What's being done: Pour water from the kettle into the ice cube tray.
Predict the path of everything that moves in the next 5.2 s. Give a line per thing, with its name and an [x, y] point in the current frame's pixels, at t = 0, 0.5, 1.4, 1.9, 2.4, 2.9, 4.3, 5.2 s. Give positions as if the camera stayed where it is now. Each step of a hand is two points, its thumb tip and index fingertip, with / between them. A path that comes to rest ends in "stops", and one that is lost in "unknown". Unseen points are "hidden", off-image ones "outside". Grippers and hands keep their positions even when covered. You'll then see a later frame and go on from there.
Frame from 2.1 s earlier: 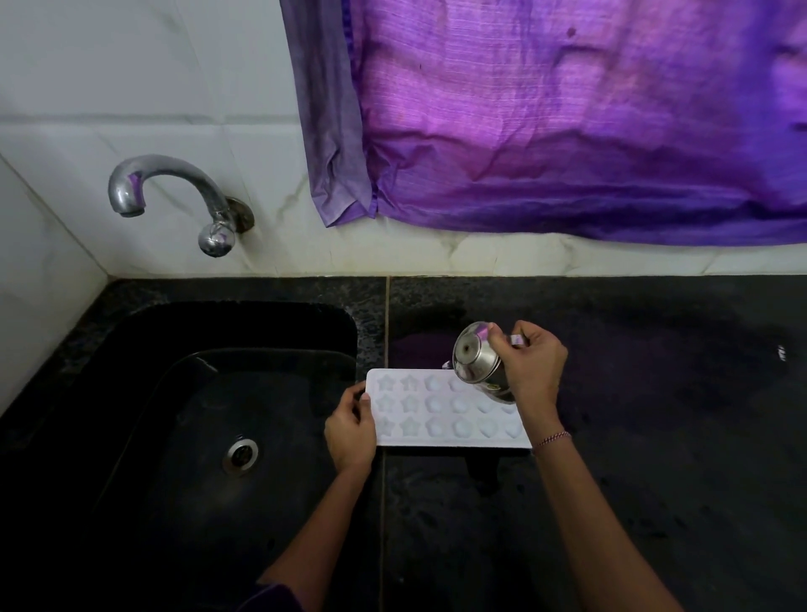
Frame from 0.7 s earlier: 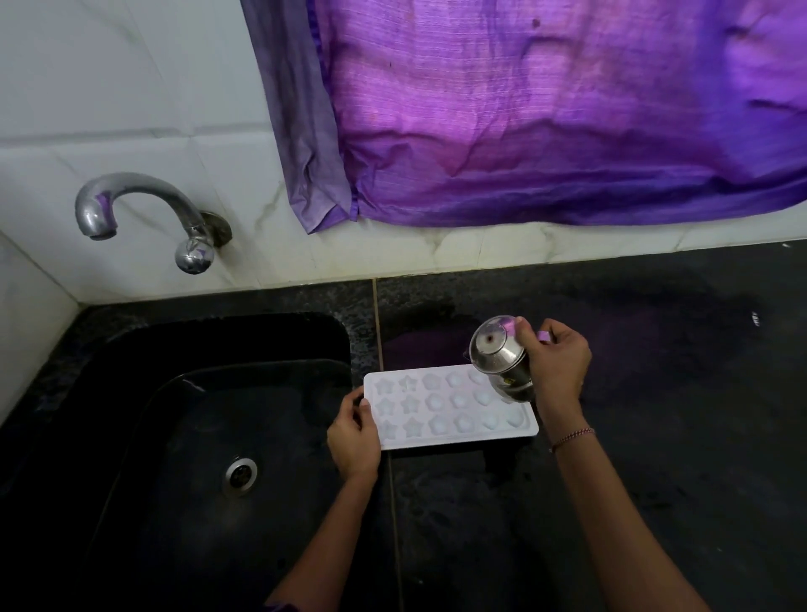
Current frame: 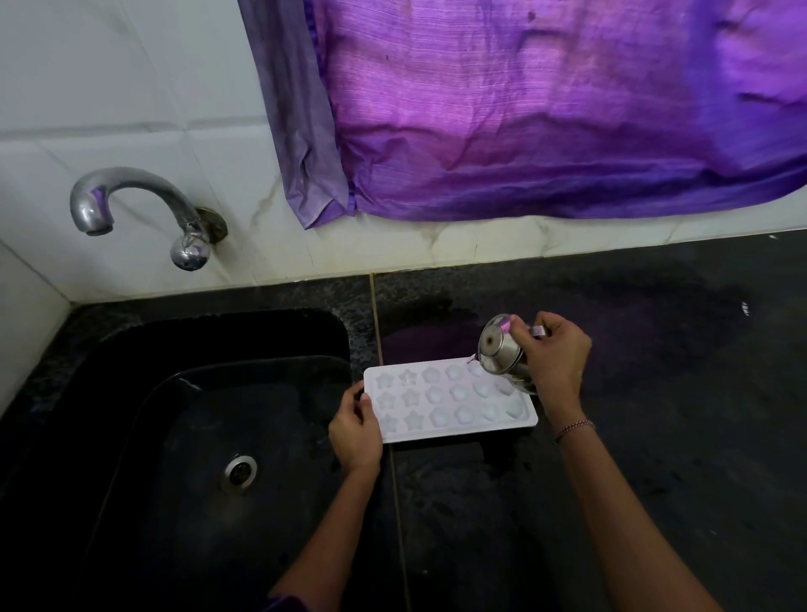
small steel kettle: [507, 350] [509, 351] [522, 350] [523, 349] [537, 351] [543, 353] [557, 356] [549, 366]
right hand: [514, 320]/[536, 346] [520, 320]/[544, 347] [531, 321]/[552, 346] [528, 321]/[549, 347] [555, 320]/[568, 347] [556, 326]/[568, 352] [569, 330]/[592, 357] [551, 343]/[579, 363]

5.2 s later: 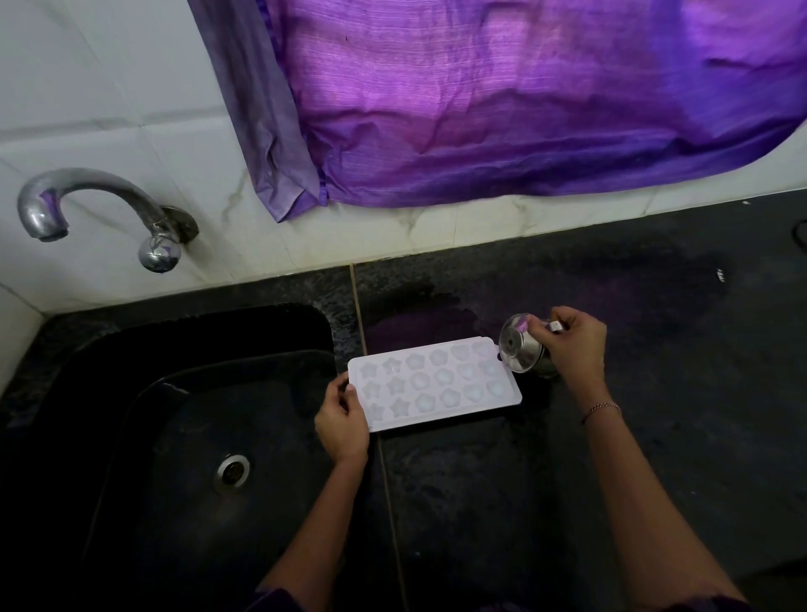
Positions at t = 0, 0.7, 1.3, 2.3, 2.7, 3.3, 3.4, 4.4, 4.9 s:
small steel kettle: [528, 344] [520, 338] [504, 340] [497, 336] [483, 344] [481, 346] [482, 345] [453, 348] [453, 349]
right hand: [530, 321]/[557, 339] [531, 309]/[558, 331] [507, 316]/[532, 331] [505, 305]/[530, 329] [485, 318]/[515, 332] [477, 324]/[506, 336] [481, 320]/[509, 335] [450, 324]/[479, 337] [448, 329]/[476, 337]

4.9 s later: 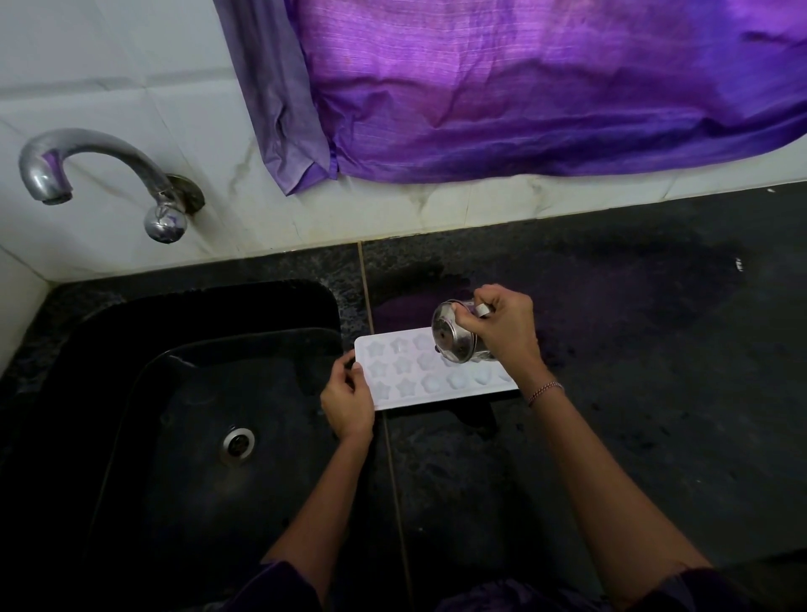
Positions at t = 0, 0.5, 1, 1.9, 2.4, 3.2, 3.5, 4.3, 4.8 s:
small steel kettle: [463, 331] [458, 325] [442, 327] [438, 332] [435, 325] [410, 332] [408, 333] [417, 325] [412, 332]
right hand: [459, 309]/[487, 319] [463, 295]/[492, 315] [445, 299]/[472, 317] [431, 307]/[461, 321] [442, 293]/[472, 314] [409, 306]/[440, 322] [403, 310]/[431, 324] [426, 295]/[456, 318] [417, 303]/[447, 322]

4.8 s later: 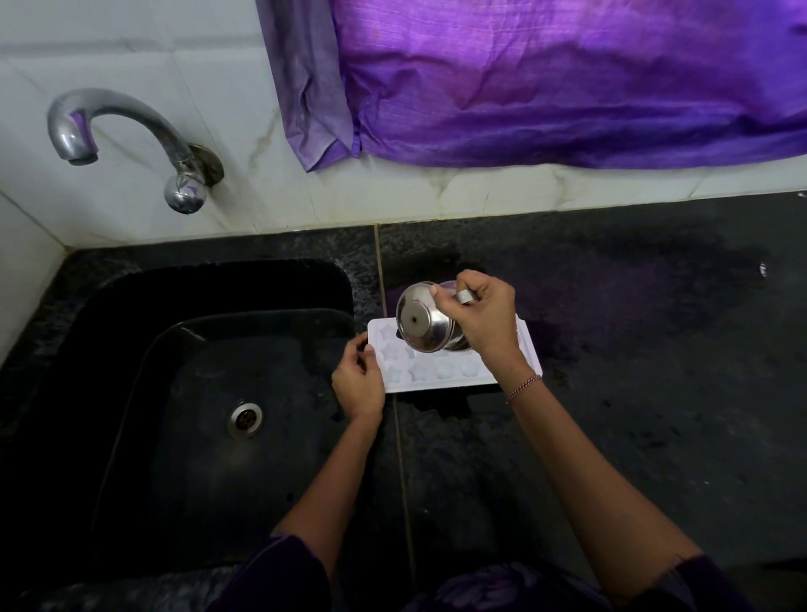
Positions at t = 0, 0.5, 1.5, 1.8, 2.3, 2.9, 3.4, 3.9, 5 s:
small steel kettle: [430, 317] [423, 331] [449, 321] [450, 325] [452, 331] [457, 327] [479, 320] [479, 329] [507, 331]
right hand: [436, 288]/[467, 309] [416, 309]/[447, 321] [460, 289]/[496, 308] [452, 298]/[485, 314] [446, 311]/[478, 321] [454, 302]/[485, 316] [483, 290]/[519, 306] [474, 307]/[506, 317] [512, 299]/[553, 316]

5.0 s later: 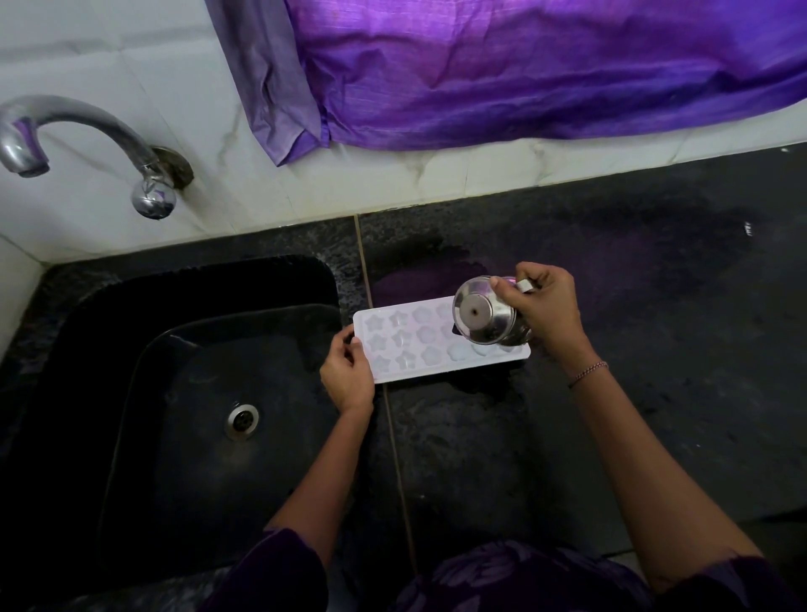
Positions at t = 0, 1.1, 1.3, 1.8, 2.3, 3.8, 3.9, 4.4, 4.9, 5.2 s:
small steel kettle: [489, 312] [489, 320] [494, 315] [513, 313] [512, 318] [532, 315] [532, 315] [535, 306] [485, 301] [430, 307]
left hand: [353, 341]/[355, 328] [353, 340]/[355, 328] [353, 340]/[353, 328] [353, 340]/[353, 328] [352, 341]/[354, 328] [353, 342]/[354, 328] [352, 342]/[352, 328] [355, 341]/[356, 330] [356, 327]/[361, 312] [379, 312]/[388, 297]
right hand: [493, 279]/[534, 293] [480, 303]/[509, 308] [492, 289]/[527, 303] [513, 287]/[550, 300] [508, 305]/[535, 311] [528, 304]/[555, 306] [528, 304]/[552, 306] [537, 284]/[573, 296] [494, 270]/[528, 289] [444, 271]/[469, 297]

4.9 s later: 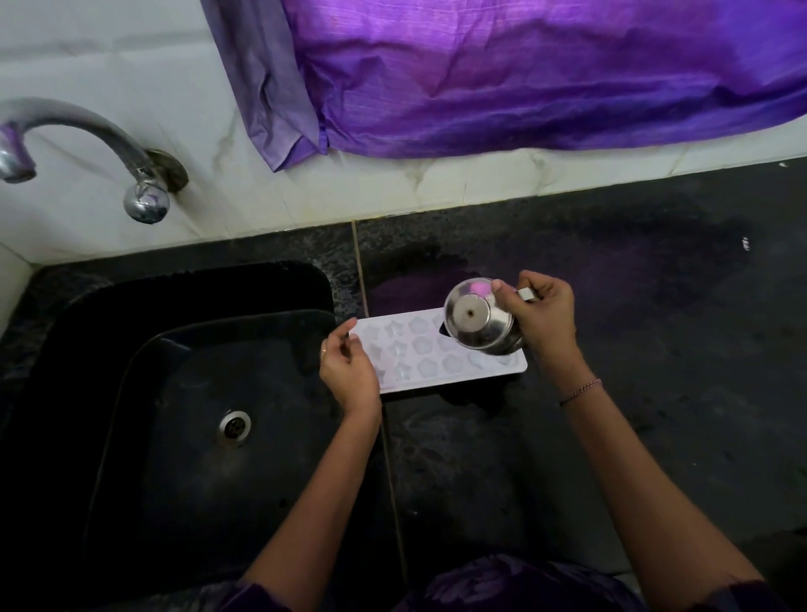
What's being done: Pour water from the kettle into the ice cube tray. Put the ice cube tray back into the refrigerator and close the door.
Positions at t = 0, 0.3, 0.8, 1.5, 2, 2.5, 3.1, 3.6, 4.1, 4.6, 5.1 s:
small steel kettle: [483, 315] [427, 320] [400, 280] [399, 256] [397, 259] [397, 259] [397, 259] [397, 259] [397, 259] hidden hidden
white ice cube tray: [438, 347] [438, 347] [438, 347] [438, 347] [438, 347] [437, 348] [433, 352] [366, 400] [219, 564] outside outside
left hand: [351, 337]/[357, 322] [375, 323]/[385, 308] [364, 268]/[375, 264] [371, 244]/[380, 232] [348, 281]/[341, 268] [347, 349]/[337, 334] [351, 368]/[332, 350] [277, 445]/[253, 428] outside outside outside
right hand: [492, 283]/[527, 305] [442, 284]/[467, 311] [417, 252]/[421, 254] [413, 231]/[409, 227] [486, 243]/[480, 244] [520, 315]/[518, 303] [504, 330]/[506, 318] [439, 354]/[437, 339] [300, 460]/[296, 437] outside outside

